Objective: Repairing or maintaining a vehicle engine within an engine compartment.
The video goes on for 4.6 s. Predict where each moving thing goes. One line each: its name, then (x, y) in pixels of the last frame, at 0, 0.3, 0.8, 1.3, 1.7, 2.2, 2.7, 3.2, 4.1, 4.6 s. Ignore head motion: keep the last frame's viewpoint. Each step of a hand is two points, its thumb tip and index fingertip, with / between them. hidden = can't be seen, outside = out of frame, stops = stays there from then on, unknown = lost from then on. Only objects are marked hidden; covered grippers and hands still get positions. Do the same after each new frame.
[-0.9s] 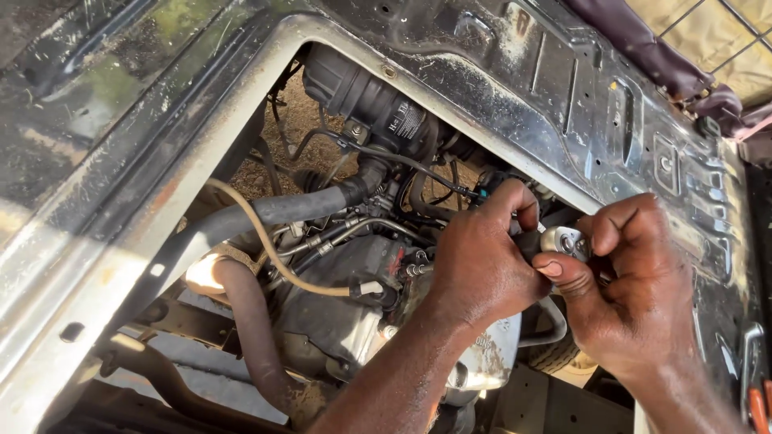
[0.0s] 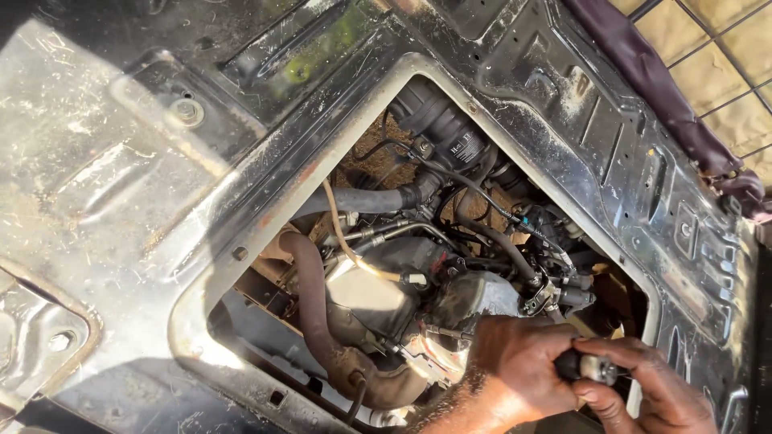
ratchet wrench with red-tipped handle and dark socket: (595, 368) (611, 375) (579, 343) (584, 358) (586, 341) (586, 347) (719, 364) (747, 372) (704, 344) (690, 309)
left hand: (600, 368)/(588, 360) (598, 377)/(582, 359) (604, 356)/(565, 325) (584, 352)/(560, 340) (585, 368)/(573, 348) (589, 358)/(563, 333) (521, 360)/(520, 297) outside unknown
right hand: (581, 388)/(588, 346) (597, 391)/(599, 350) (592, 378)/(565, 324) (581, 355)/(619, 370) (589, 373)/(559, 330) (583, 372)/(625, 338) (642, 373)/(646, 340) (727, 359)/(718, 353) (676, 345)/(673, 336) (650, 417)/(654, 394)

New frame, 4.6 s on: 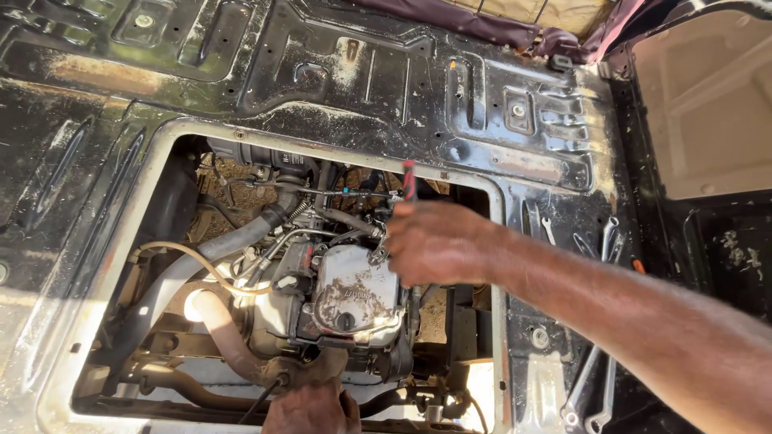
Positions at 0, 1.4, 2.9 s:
ratchet wrench with red-tipped handle and dark socket: (409, 199) (497, 232) (440, 242)
left hand: (346, 396)/(332, 370) (338, 380)/(322, 393) (338, 382)/(322, 389)
right hand: (408, 288)/(415, 269) (437, 292)/(438, 284) (409, 327)/(421, 306)

